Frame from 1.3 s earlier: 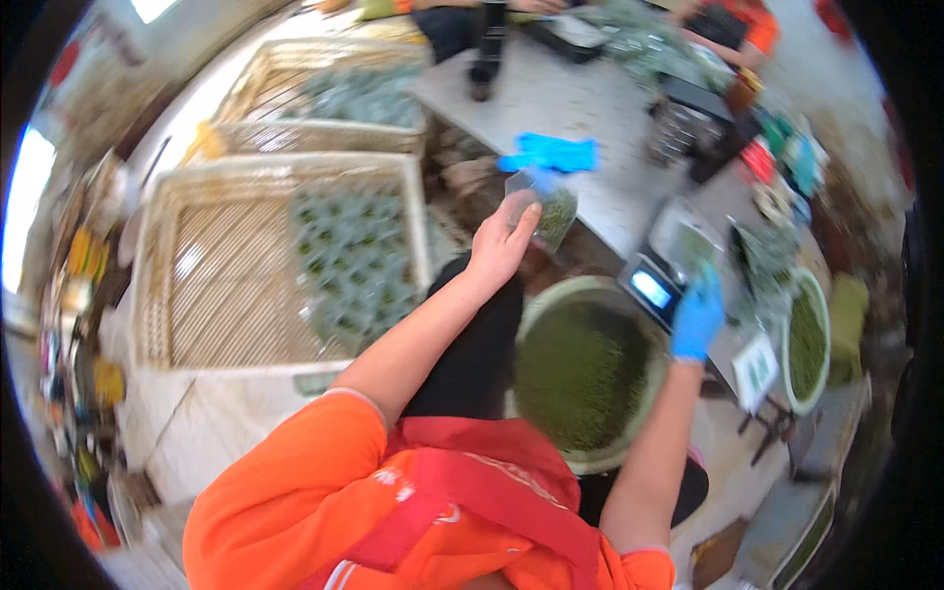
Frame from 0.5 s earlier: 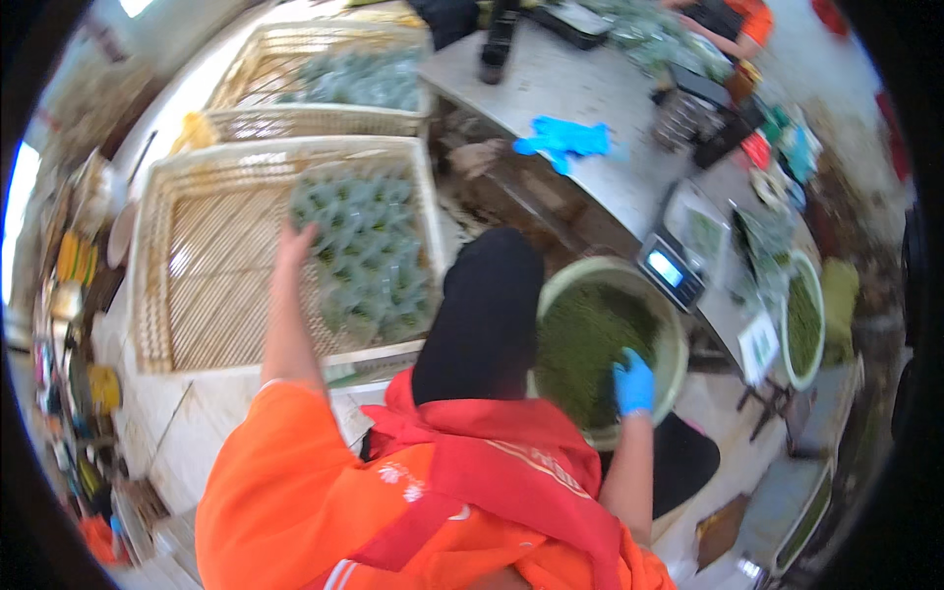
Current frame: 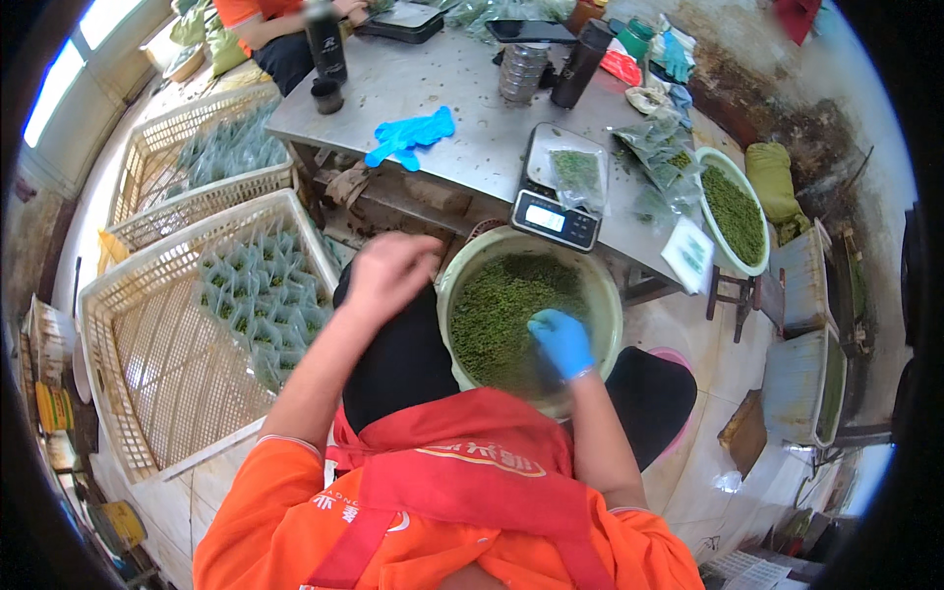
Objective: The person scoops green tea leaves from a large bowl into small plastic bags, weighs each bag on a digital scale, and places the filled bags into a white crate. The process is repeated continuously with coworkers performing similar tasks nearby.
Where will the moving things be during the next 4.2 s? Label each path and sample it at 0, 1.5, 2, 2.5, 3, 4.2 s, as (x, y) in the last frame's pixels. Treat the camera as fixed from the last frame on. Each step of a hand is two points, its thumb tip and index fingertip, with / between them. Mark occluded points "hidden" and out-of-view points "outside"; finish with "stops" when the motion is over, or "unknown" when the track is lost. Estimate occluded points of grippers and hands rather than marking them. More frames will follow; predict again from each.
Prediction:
blue disposable glove: (562, 342) (583, 228) (593, 266) (604, 278) (608, 259) (607, 255)
left hand: (423, 259)/(427, 246) (508, 300)/(512, 289) (524, 284)/(529, 260) (527, 281)/(529, 277) (529, 288)/(529, 280) (541, 298)/(521, 300)
right hand: (534, 321)/(540, 315) (571, 212)/(578, 175) (571, 233)/(576, 227) (588, 243)/(588, 233) (590, 228)/(594, 209) (582, 222)/(593, 228)

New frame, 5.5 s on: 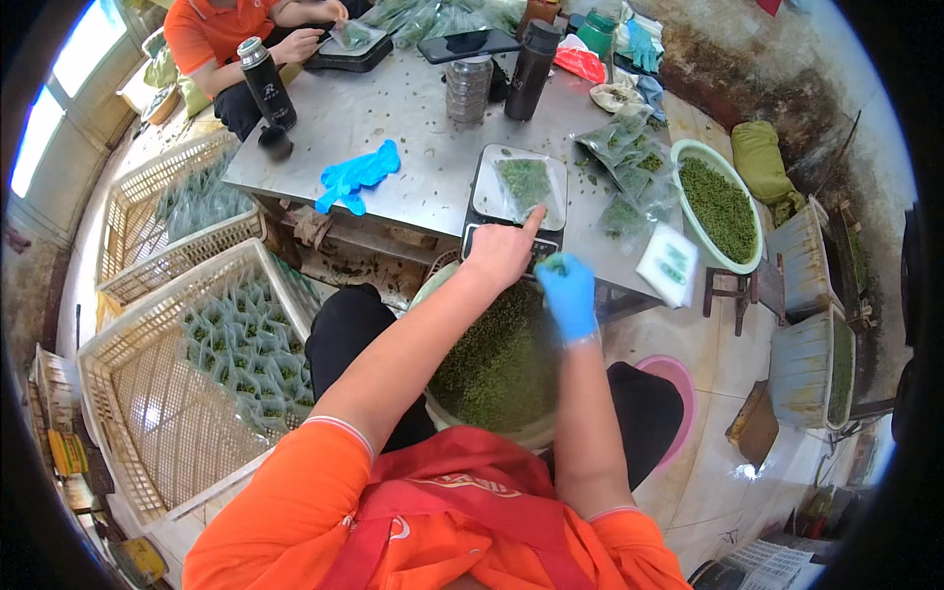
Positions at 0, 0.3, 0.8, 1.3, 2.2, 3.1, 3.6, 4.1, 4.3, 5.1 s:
small clear bag of green leaves: (524, 183) (524, 183) (526, 186) (454, 225) (324, 248) hidden hidden hidden hidden hidden
blue disposable glove: (568, 294) (558, 298) (565, 289) (513, 266) (535, 336) (519, 332) (536, 302) (511, 328) (509, 327) (459, 344)
left hand: (517, 254)/(539, 208) (460, 270)/(469, 245) (429, 238)/(424, 221) (453, 246)/(438, 215) (311, 270)/(301, 249) (333, 354)/(331, 345) (520, 405)/(515, 393) (512, 401)/(508, 397) (507, 399)/(506, 389) (438, 335)/(431, 325)
right hand: (532, 271)/(537, 270) (525, 280)/(529, 268) (540, 258)/(541, 231) (462, 258)/(459, 240) (491, 321)/(479, 288) (517, 300)/(496, 290) (531, 279)/(525, 261) (491, 318)/(468, 298) (488, 313)/(468, 304) (468, 382)/(446, 359)

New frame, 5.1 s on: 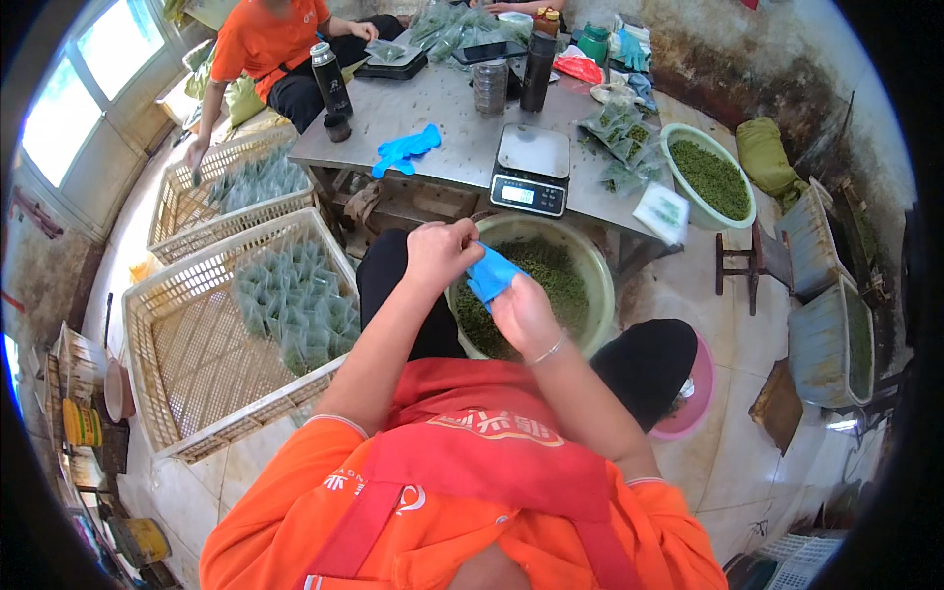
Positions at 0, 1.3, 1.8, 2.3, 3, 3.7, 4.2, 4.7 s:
blue disposable glove: (490, 273) (409, 150) (409, 150) (409, 150) (409, 150) (409, 150) hidden hidden
left hand: (473, 245)/(468, 237) (399, 114)/(402, 94) (420, 284)/(434, 282) (454, 346)/(446, 324) (428, 460)/(410, 442) outside outside outside
right hand: (498, 272)/(480, 254) (648, 329)/(651, 315) (655, 329)/(648, 317) (656, 354)/(649, 353) (680, 347)/(671, 352) (496, 275)/(491, 275) (370, 326)/(372, 329) (283, 330)/(288, 332)

